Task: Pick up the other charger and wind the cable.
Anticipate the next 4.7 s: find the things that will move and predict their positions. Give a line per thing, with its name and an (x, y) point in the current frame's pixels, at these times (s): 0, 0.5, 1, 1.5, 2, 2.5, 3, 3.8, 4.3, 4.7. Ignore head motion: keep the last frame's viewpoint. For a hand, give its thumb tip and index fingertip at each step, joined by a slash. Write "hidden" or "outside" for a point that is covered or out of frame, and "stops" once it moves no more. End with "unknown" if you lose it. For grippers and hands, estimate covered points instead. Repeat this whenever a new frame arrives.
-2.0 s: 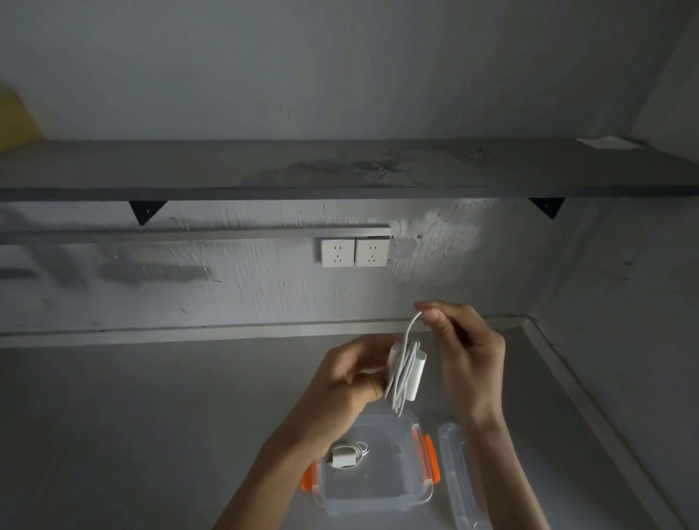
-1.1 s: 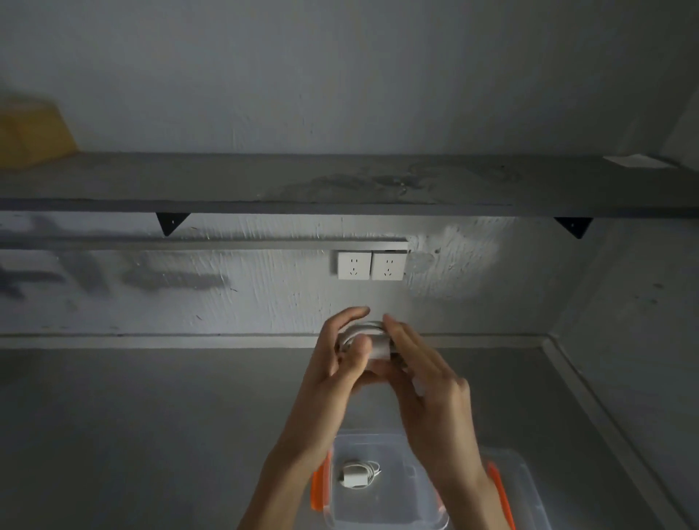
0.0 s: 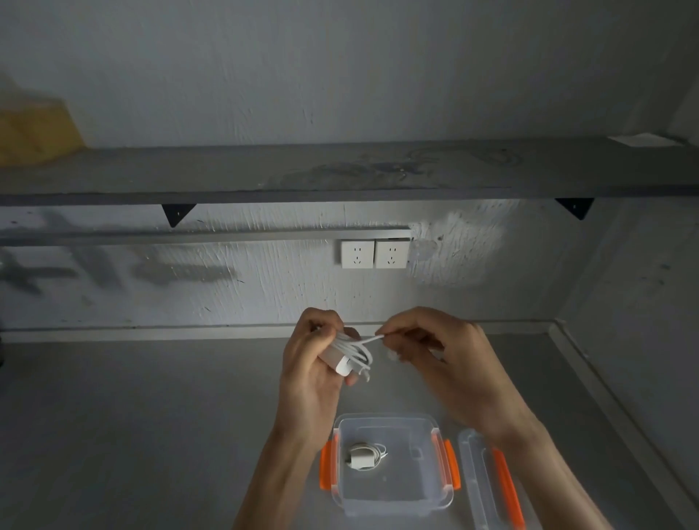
white charger with coiled cable: (347, 356) (346, 373) (366, 383) (358, 398) (372, 417) (396, 356) (402, 363) (381, 380) (360, 384) (353, 385)
left hand: (339, 336)/(343, 341) (336, 346)/(331, 353) (378, 359)/(368, 373) (358, 362)/(363, 378) (377, 412)/(402, 389) (388, 345)/(404, 329) (402, 364)/(411, 342) (390, 383)/(377, 377) (355, 393)/(356, 377) (351, 392)/(352, 377)
right hand: (390, 339)/(380, 335) (387, 349)/(380, 341) (379, 365)/(373, 362) (377, 395)/(362, 385) (389, 385)/(369, 375) (423, 353)/(423, 320) (413, 369)/(422, 348) (408, 382)/(400, 366) (384, 394)/(382, 372) (369, 365)/(358, 356)

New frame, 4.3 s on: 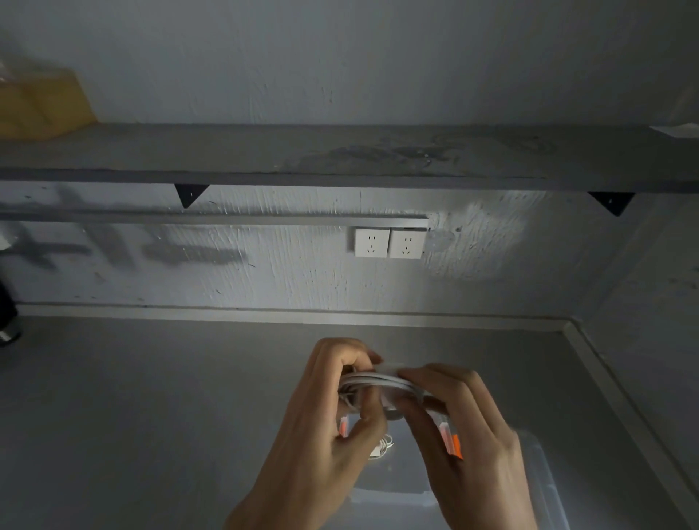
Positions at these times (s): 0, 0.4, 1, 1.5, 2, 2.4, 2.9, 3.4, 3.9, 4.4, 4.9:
white charger with coiled cable: (381, 385) (373, 384) (348, 371) (350, 357) (367, 359) (376, 368) (346, 370) (335, 388) (347, 442) (325, 424) (329, 396)
left hand: (375, 394)/(377, 378) (370, 391)/(371, 376) (340, 358)/(343, 358) (338, 348)/(335, 347) (353, 332)/(381, 337) (363, 349)/(390, 333) (325, 349)/(349, 335) (313, 360)/(341, 356) (331, 423)/(354, 376) (308, 396)/(333, 379) (313, 421)/(324, 353)
right hand: (406, 397)/(404, 373) (390, 364)/(378, 354) (370, 335)/(364, 323) (378, 358)/(369, 313) (388, 338)/(377, 316) (400, 324)/(401, 301) (368, 360)/(371, 341) (359, 370)/(356, 349) (366, 416)/(358, 388) (345, 399)/(334, 389) (336, 371)/(321, 373)

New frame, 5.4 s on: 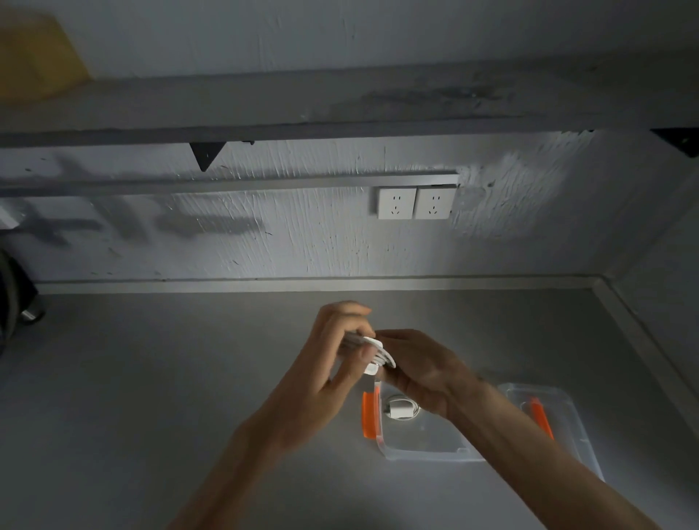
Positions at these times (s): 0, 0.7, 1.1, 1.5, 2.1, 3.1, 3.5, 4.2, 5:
white charger with coiled cable: (369, 354) (291, 314) (287, 320) (306, 341) (346, 423) (383, 345) (385, 333) (426, 326) (412, 318)
left hand: (370, 342)/(374, 333) (259, 290)/(284, 293) (265, 288)/(287, 302) (299, 291)/(318, 317) (348, 370)/(352, 392) (355, 306)/(385, 330) (366, 290)/(395, 320) (395, 281)/(424, 307) (378, 294)/(397, 310)
right hand: (361, 345)/(353, 353) (370, 325)/(352, 334) (365, 380)/(364, 387) (364, 419)/(366, 426) (351, 392)/(347, 375) (397, 354)/(397, 330) (426, 343)/(418, 332) (445, 330)/(446, 297) (424, 332)/(422, 319)

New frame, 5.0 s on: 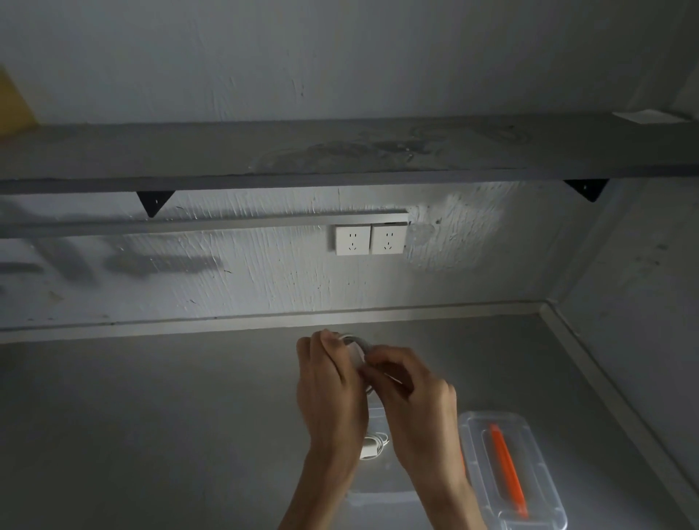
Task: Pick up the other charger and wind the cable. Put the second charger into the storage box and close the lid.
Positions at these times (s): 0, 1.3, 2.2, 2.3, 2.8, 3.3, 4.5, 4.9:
white charger with coiled cable: (356, 358) (350, 390) (385, 439) (390, 439) (399, 442) (401, 446) (404, 440) (404, 440)
clear lid with orange handle: (509, 470) (509, 470) (509, 470) (509, 470) (509, 470) (509, 470) (517, 457) (517, 466)
left hand: (322, 336)/(344, 350) (331, 362)/(352, 379) (375, 437)/(381, 429) (385, 442)/(394, 434) (400, 455)/(397, 448) (398, 463)/(398, 452) (482, 405)/(487, 402) (500, 423)/(485, 409)
right hand: (368, 372)/(364, 360) (392, 383)/(369, 351) (392, 431)/(388, 427) (394, 435)/(391, 434) (403, 440)/(400, 440) (391, 437)/(400, 449) (530, 481)/(528, 487) (530, 492)/(543, 528)

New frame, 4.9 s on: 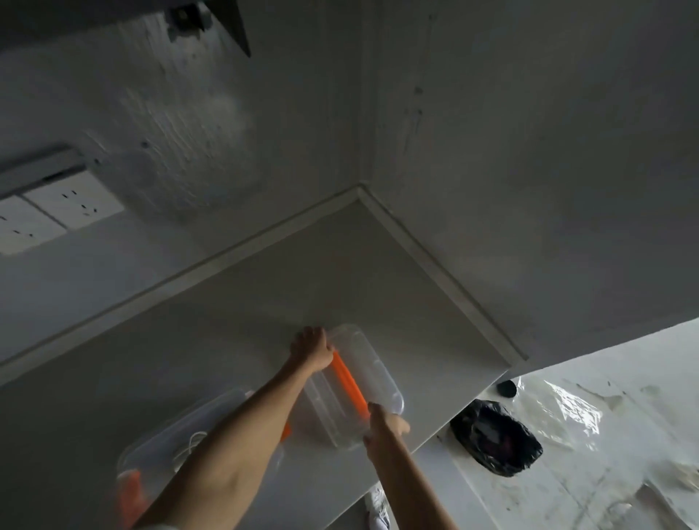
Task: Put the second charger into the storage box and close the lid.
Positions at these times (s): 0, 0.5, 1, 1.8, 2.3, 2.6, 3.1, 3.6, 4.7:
white charger with coiled cable: (229, 428) (229, 428) (229, 428) (229, 428) (229, 428) (229, 428) (229, 428) (229, 428) (198, 377)
clear lid with orange handle: (349, 385) (314, 308) (204, 433) (220, 440) (219, 433) (215, 436) (218, 433) (217, 433) (185, 377)
clear storage box with orange latches: (197, 454) (197, 454) (197, 454) (197, 454) (197, 454) (197, 454) (197, 454) (198, 458) (172, 401)
left hand: (331, 346)/(318, 337) (246, 310)/(234, 285) (112, 515)/(108, 496) (129, 517)/(117, 485) (134, 509)/(125, 494) (136, 514)/(145, 483) (140, 505)/(116, 491) (144, 507)/(117, 497) (108, 445)/(96, 426)
right hand: (366, 400)/(383, 422) (351, 322)/(364, 302) (236, 410)/(231, 380) (259, 428)/(252, 399) (255, 420)/(250, 389) (235, 426)/(272, 378) (230, 420)/(276, 382) (243, 423)/(259, 402) (221, 379)/(233, 348)

